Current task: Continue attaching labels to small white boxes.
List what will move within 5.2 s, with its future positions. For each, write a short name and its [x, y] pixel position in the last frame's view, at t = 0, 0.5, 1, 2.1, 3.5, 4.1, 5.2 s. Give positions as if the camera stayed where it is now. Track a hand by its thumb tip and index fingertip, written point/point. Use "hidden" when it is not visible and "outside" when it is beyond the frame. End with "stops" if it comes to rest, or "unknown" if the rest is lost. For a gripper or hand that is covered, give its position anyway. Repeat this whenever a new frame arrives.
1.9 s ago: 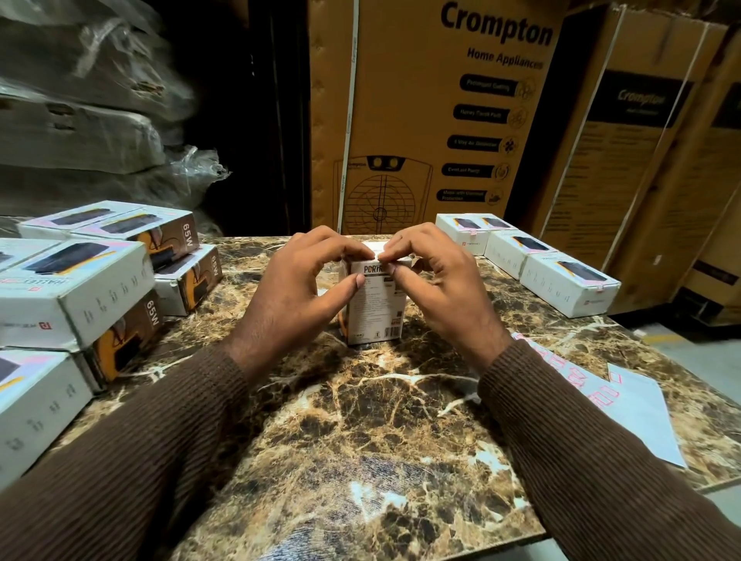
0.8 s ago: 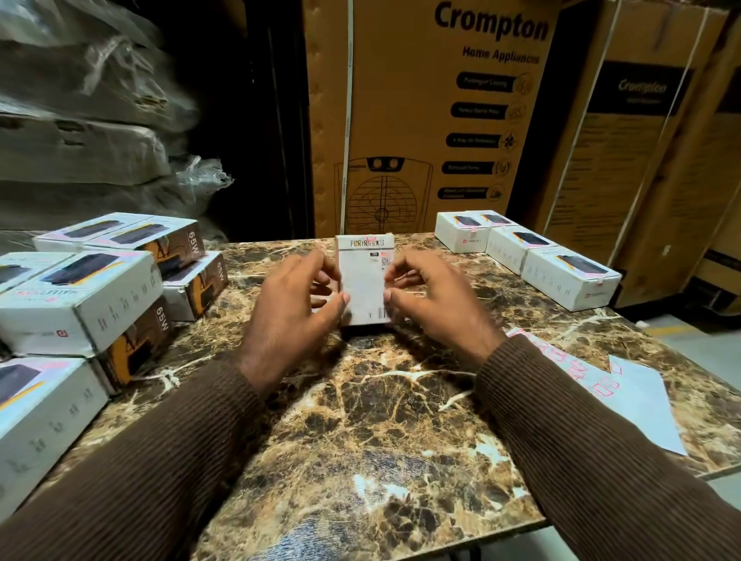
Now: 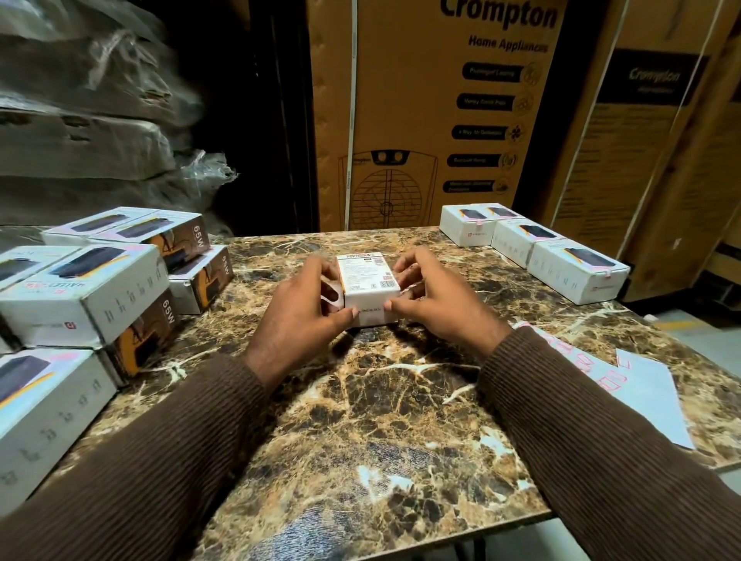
small white Halley 20K box: [369, 288] [369, 258] [374, 290] [374, 294] stops
small pink-bordered label: hidden hidden hidden [574, 377] [576, 390] [574, 374] [379, 253]
left hand: [348, 308]/[335, 278] [344, 274]/[345, 242] [344, 266]/[346, 242] [562, 402]/[553, 373] [557, 402]/[547, 375] [544, 390]/[541, 367] [355, 261]/[355, 250]
right hand: [392, 298]/[398, 269] [401, 258]/[397, 243] [405, 252]/[401, 244] [583, 371]/[570, 369] [583, 381]/[582, 390] [582, 367]/[588, 377] [384, 247]/[385, 251]

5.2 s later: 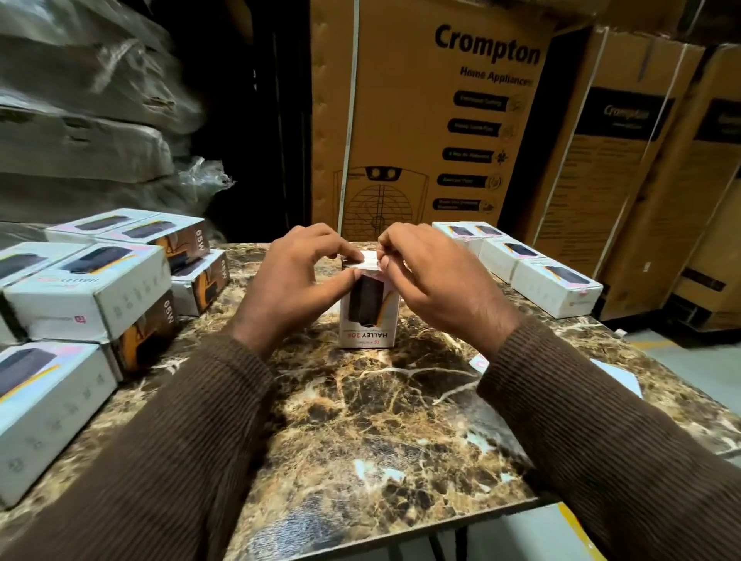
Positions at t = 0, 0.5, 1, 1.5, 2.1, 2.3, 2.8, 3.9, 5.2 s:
small white Halley 20K box: [369, 303] [366, 305] [365, 305] [365, 303] [365, 304] [366, 303] [366, 304] [377, 284] [361, 309]
small pink-bordered label: [379, 261] [372, 265] [371, 266] [369, 272] [368, 272] [367, 271] [367, 270] hidden hidden
left hand: [355, 269]/[355, 259] [359, 271]/[355, 265] [359, 271]/[354, 265] [358, 271]/[355, 265] [362, 270]/[356, 265] [359, 270]/[355, 265] [357, 269]/[355, 263] [350, 278]/[345, 274] [360, 268]/[364, 274]
right hand: [384, 257]/[385, 260] [380, 265]/[385, 263] [381, 272]/[384, 264] [385, 271]/[385, 257] [375, 271]/[383, 268] [379, 270]/[380, 266] [382, 265]/[378, 263] [406, 281]/[398, 269] [371, 318]/[369, 316]

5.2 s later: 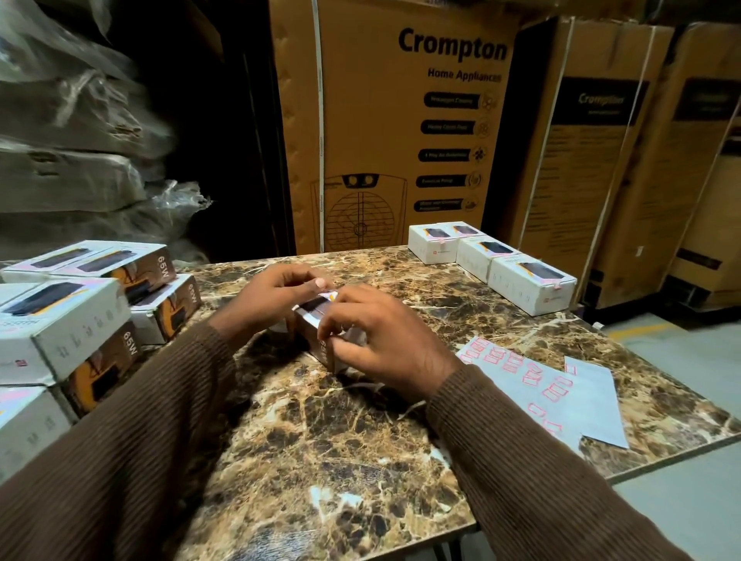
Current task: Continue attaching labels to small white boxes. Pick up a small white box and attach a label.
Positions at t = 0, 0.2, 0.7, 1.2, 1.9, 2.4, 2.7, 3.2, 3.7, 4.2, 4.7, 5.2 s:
small white Halley 20K box: [320, 326] [317, 325] [332, 329] [336, 324] [445, 276] [453, 260] stops
small white Halley 20K box: [52, 326] [52, 326] [52, 326] [52, 326] [52, 326] [52, 326] [52, 326] [52, 326] [52, 326] [88, 319] [102, 317] [156, 299]
small pink-bordered label: hidden hidden [324, 335] [335, 329] [459, 281] hidden hidden hidden hidden hidden hidden hidden
left hand: [324, 282]/[330, 288] [298, 287]/[302, 290] [301, 319]/[305, 306] [307, 317]/[298, 304] [450, 287]/[442, 275] [460, 277]/[450, 256] [456, 288]/[450, 255] [435, 270]/[431, 250] [262, 303]/[268, 299] outside outside [46, 306]/[65, 300]
right hand: [331, 335]/[328, 333] [356, 325]/[346, 320] [366, 304]/[366, 309] [358, 308]/[358, 315] [478, 276]/[470, 272] [474, 261]/[472, 260] [474, 261]/[473, 263] [473, 248]/[470, 251] [323, 296]/[323, 304] [51, 327]/[64, 321] [7, 322]/[55, 306] [126, 300]/[132, 286]

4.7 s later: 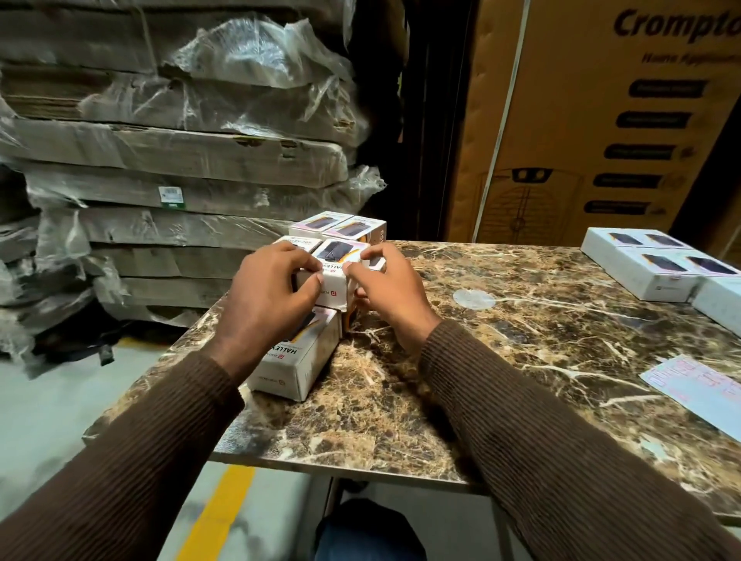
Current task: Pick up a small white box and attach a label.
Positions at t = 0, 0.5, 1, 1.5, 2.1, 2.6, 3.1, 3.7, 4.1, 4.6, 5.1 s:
small white Halley 20K box: [337, 270] [373, 263] [484, 310] [474, 327] [509, 329] [530, 298] [531, 300] [539, 301] [532, 301] [537, 300] [542, 298]
left hand: [318, 274]/[319, 271] [366, 257]/[375, 254] [547, 336]/[561, 327] [519, 291]/[518, 289] [511, 294]/[499, 290] [528, 288]/[510, 254] [533, 278]/[518, 252] [562, 282]/[552, 267] [551, 276]/[540, 265] [551, 282]/[545, 275] [519, 273]/[522, 267]
right hand: [341, 263]/[355, 257] [400, 261]/[401, 251] [551, 311]/[538, 307] [528, 336]/[525, 329] [566, 297]/[563, 299] [576, 286]/[580, 272] [584, 278]/[593, 280] [602, 263]/[575, 268] [592, 269]/[577, 267] [580, 280]/[571, 260] [580, 281]/[576, 270]

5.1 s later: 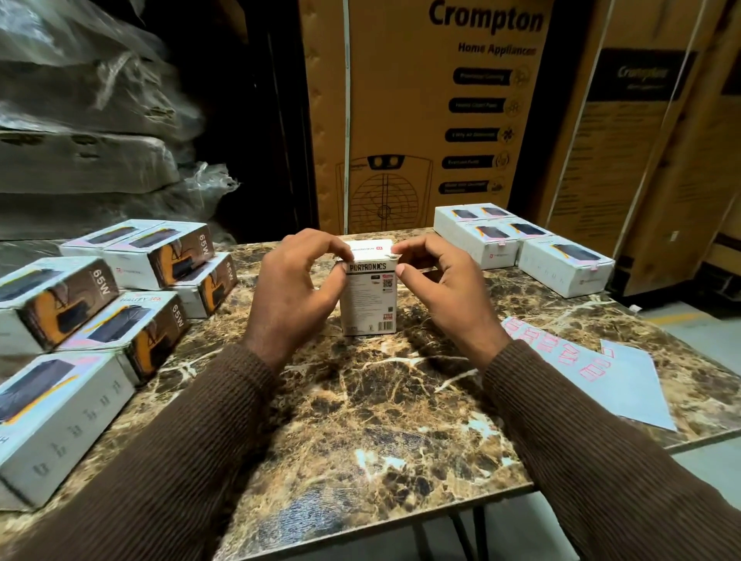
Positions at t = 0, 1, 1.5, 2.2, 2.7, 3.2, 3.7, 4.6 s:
small white Halley 20K box: [369, 288] [372, 284] [372, 284] [372, 284] [372, 284] [372, 284] [358, 288] [354, 290]
small pink-bordered label: hidden [558, 349] [558, 349] [541, 345] [539, 330] [490, 280] [359, 252] [353, 264]
left hand: [340, 264]/[343, 257] [515, 383]/[513, 356] [531, 389]/[524, 365] [529, 391]/[523, 365] [529, 387]/[525, 349] [435, 283]/[434, 273] [356, 267]/[352, 247] [355, 263]/[353, 247]
right hand: [402, 263]/[398, 252] [568, 344]/[555, 337] [548, 353]/[537, 345] [536, 340]/[535, 339] [535, 331]/[536, 332] [488, 281]/[490, 285] [375, 252]/[380, 253] [369, 261]/[378, 256]

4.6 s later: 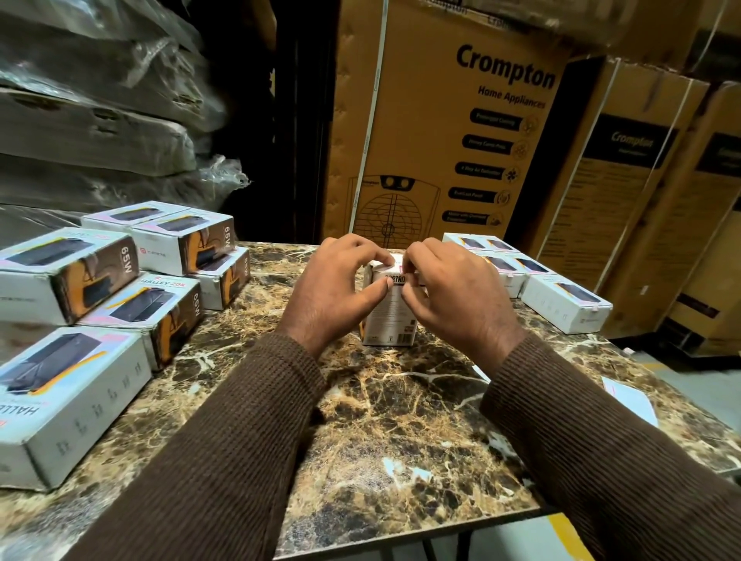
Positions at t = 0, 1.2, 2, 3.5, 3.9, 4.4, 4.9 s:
left hand: [389, 275]/[388, 260] [389, 275]/[387, 260] [394, 280]/[381, 243] stops

